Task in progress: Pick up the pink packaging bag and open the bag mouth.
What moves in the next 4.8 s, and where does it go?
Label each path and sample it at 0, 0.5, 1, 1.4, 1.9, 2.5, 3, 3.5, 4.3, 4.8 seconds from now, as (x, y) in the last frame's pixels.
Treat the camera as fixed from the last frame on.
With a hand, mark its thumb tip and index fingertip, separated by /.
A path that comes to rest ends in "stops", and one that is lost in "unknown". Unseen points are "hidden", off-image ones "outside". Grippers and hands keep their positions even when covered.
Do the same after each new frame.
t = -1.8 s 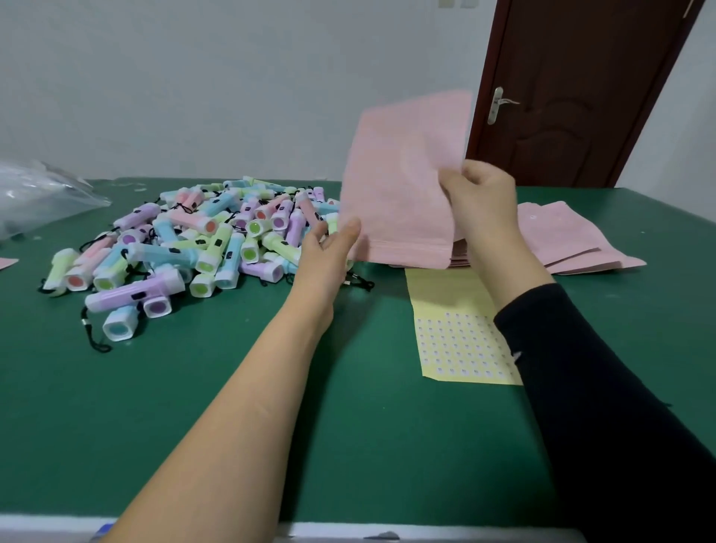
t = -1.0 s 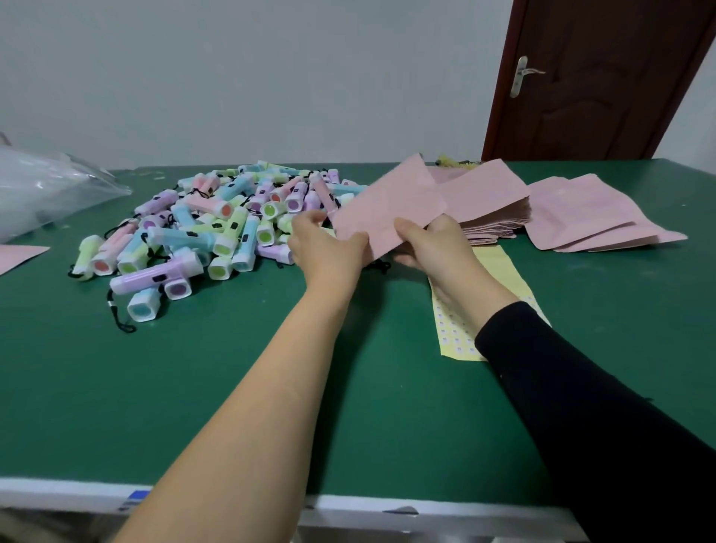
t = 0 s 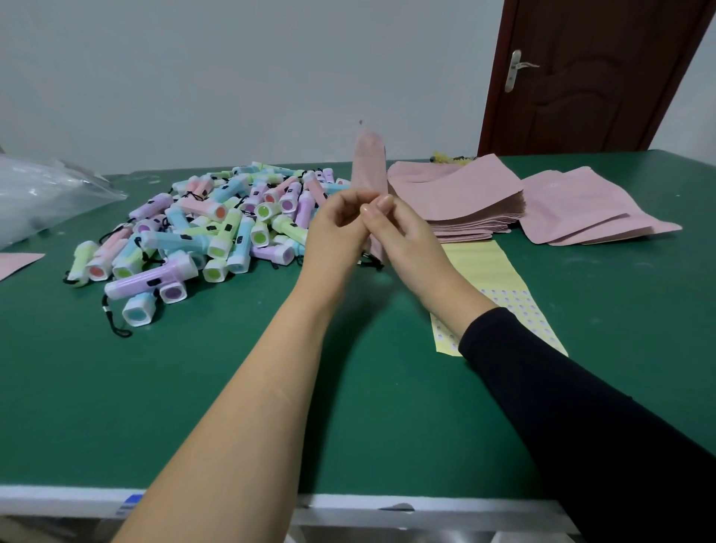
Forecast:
pink zip pouch: (370, 185) (374, 183) (377, 187) (372, 188) (370, 187) (358, 150) (364, 197) (362, 177) (379, 206) (383, 212)
left hand: (382, 204)/(377, 203) (381, 203)/(384, 198) (375, 199)/(385, 196) (368, 198)/(379, 196) (367, 196)/(380, 197) (376, 214)/(381, 235) (367, 227)/(363, 248) (377, 226)/(359, 193) (369, 250)/(367, 189) (341, 245)/(352, 199)
right hand: (359, 209)/(358, 212) (367, 204)/(354, 198) (371, 204)/(375, 165) (372, 218)/(370, 173) (389, 210)/(370, 216) (394, 211)/(382, 165) (398, 218)/(386, 209) (386, 246)/(370, 188) (404, 251)/(383, 185) (422, 238)/(416, 190)

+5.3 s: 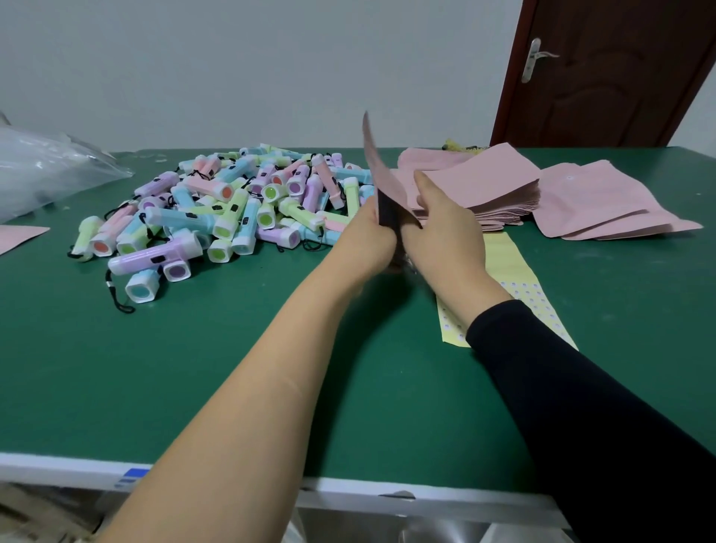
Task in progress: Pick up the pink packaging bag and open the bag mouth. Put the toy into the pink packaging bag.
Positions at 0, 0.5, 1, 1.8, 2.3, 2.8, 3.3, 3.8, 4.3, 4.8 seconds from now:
pink zip pouch: (389, 190) (401, 195) (385, 190) (390, 176) (397, 187) (393, 180) (399, 179) (407, 181) (284, 167) (264, 164)
left hand: (382, 236)/(404, 213) (414, 182)/(437, 210) (377, 165)/(420, 188) (405, 178)/(426, 186) (411, 189)/(416, 192) (392, 172)/(417, 178) (400, 193)/(422, 203) (406, 194)/(431, 207) (269, 153)/(309, 167) (228, 149)/(288, 156)
right hand: (410, 222)/(414, 167) (436, 220)/(406, 154) (419, 192)/(438, 153) (384, 218)/(378, 228) (388, 230)/(382, 240) (378, 225)/(377, 225) (384, 227)/(381, 224) (385, 214)/(380, 199) (389, 210)/(362, 192) (356, 231)/(351, 220)

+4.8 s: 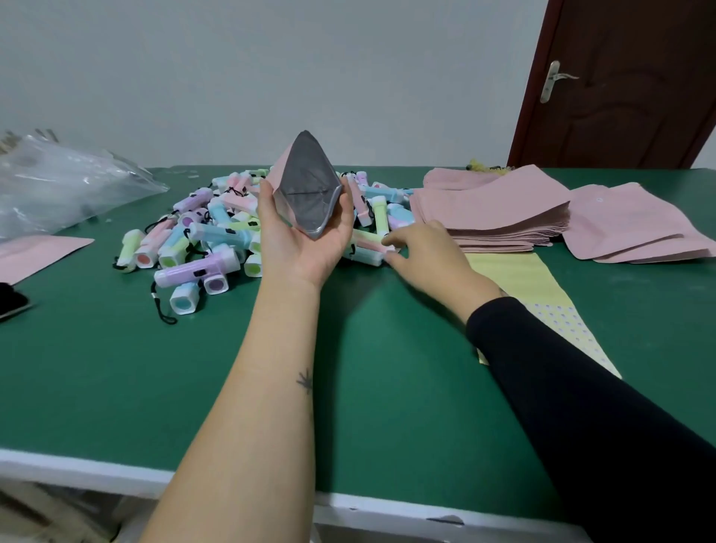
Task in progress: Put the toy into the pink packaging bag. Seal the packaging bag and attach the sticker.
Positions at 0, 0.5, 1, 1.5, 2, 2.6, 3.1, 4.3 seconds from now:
pink zip pouch: (304, 185) (311, 178) (364, 180) (382, 191) (399, 182) (432, 180) (431, 203) (410, 236)
light green toy flashlight: (370, 237) (419, 201) (479, 157) (435, 180) (439, 176) (443, 173) hidden hidden
left hand: (274, 171)/(327, 177) (273, 161)/(338, 165) (329, 158)/(387, 173) (359, 174)/(401, 179) (371, 175)/(431, 187) (363, 152)/(475, 188) (389, 190)/(388, 195) (397, 225)/(389, 226)
right hand: (388, 249)/(382, 238) (351, 234)/(343, 209) (449, 175)/(499, 140) (418, 184)/(428, 147) (397, 208)/(399, 215) (466, 217)/(448, 205) (476, 189)/(473, 219) (414, 238)/(414, 236)

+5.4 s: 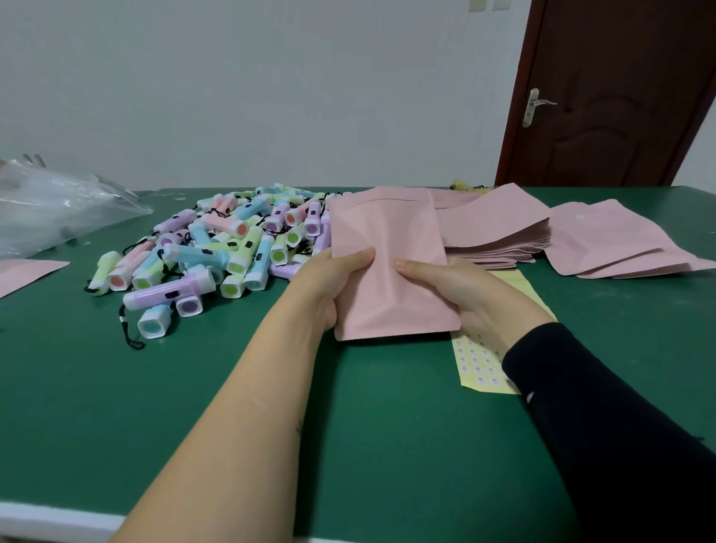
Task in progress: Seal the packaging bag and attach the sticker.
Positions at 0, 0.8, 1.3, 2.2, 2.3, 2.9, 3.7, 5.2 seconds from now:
pink zip pouch: (390, 264) (398, 269) (397, 276) (395, 283) (394, 282) (397, 289) stops
left hand: (376, 251)/(370, 248) (385, 259)/(380, 258) (383, 256)/(378, 254) (386, 259)/(384, 263) (387, 261)/(382, 261) (388, 267)/(383, 259) (398, 266)/(384, 257) (351, 233)/(353, 240)
right hand: (390, 267)/(394, 270) (401, 254)/(404, 254) (400, 257)/(403, 256) (388, 256)/(394, 259) (393, 259)/(398, 261) (398, 272)/(398, 273) (389, 274)/(391, 276) (391, 274)/(406, 259)

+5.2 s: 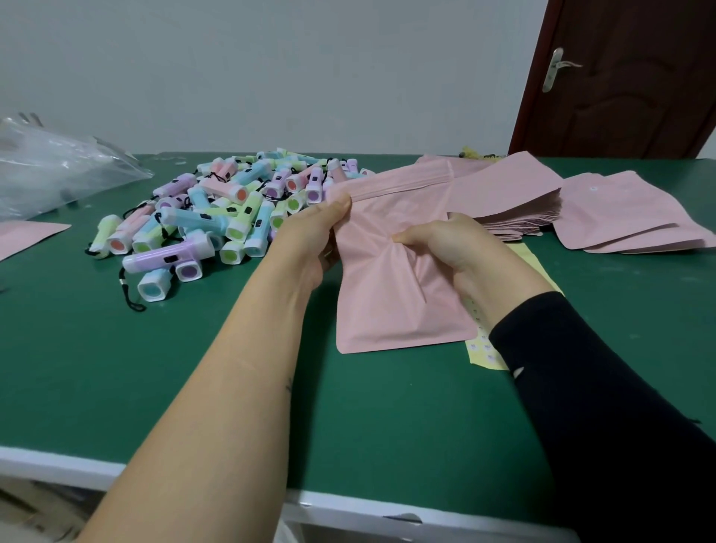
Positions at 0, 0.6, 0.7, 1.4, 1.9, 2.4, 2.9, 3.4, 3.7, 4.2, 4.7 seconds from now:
pink zip pouch: (398, 257) (395, 267) (395, 268) (398, 271) (391, 277) (388, 282) (384, 286) (380, 297) (379, 297) (386, 286) (396, 275)
left hand: (352, 199)/(353, 207) (362, 203)/(349, 193) (363, 214)/(350, 198) (370, 207)/(363, 208) (373, 208)/(359, 222) (372, 208)/(353, 224) (375, 196)/(363, 220) (384, 190)/(377, 208) (383, 190)/(382, 202) (374, 195)/(360, 219) (360, 209)/(348, 232)
right hand: (392, 242)/(408, 228) (386, 254)/(393, 237) (387, 255)/(394, 236) (387, 257)/(400, 237) (381, 264)/(385, 241) (377, 269)/(379, 253) (377, 273)/(378, 259) (368, 282)/(371, 258) (368, 282)/(369, 258) (377, 271)/(378, 254) (386, 261)/(389, 246)

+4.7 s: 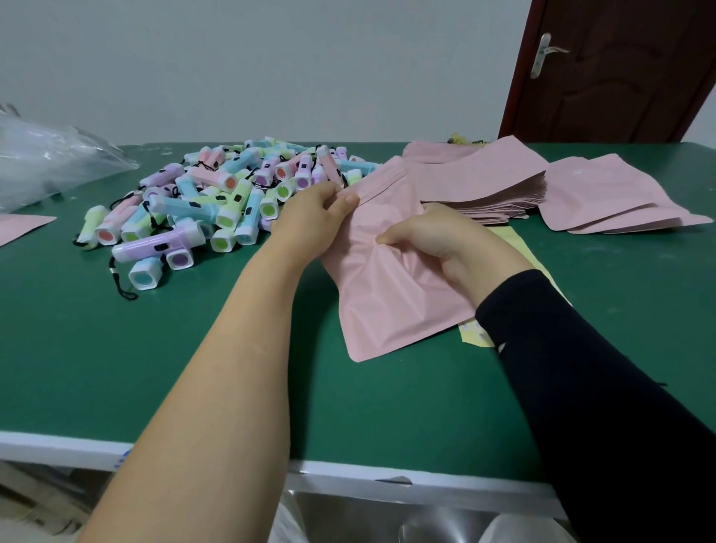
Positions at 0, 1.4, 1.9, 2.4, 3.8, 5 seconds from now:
pink zip pouch: (386, 259) (396, 236) (398, 219) (370, 195) (381, 190) (384, 205)
left hand: (350, 194)/(338, 216) (371, 182)/(372, 189) (380, 194)/(379, 207) (356, 178)/(352, 184) (365, 191)/(362, 187) (353, 174)/(374, 183)
right hand: (376, 244)/(379, 230) (432, 157)/(422, 176) (462, 141)/(443, 158) (378, 203)/(388, 198) (389, 186)/(394, 192) (399, 181)/(402, 181)

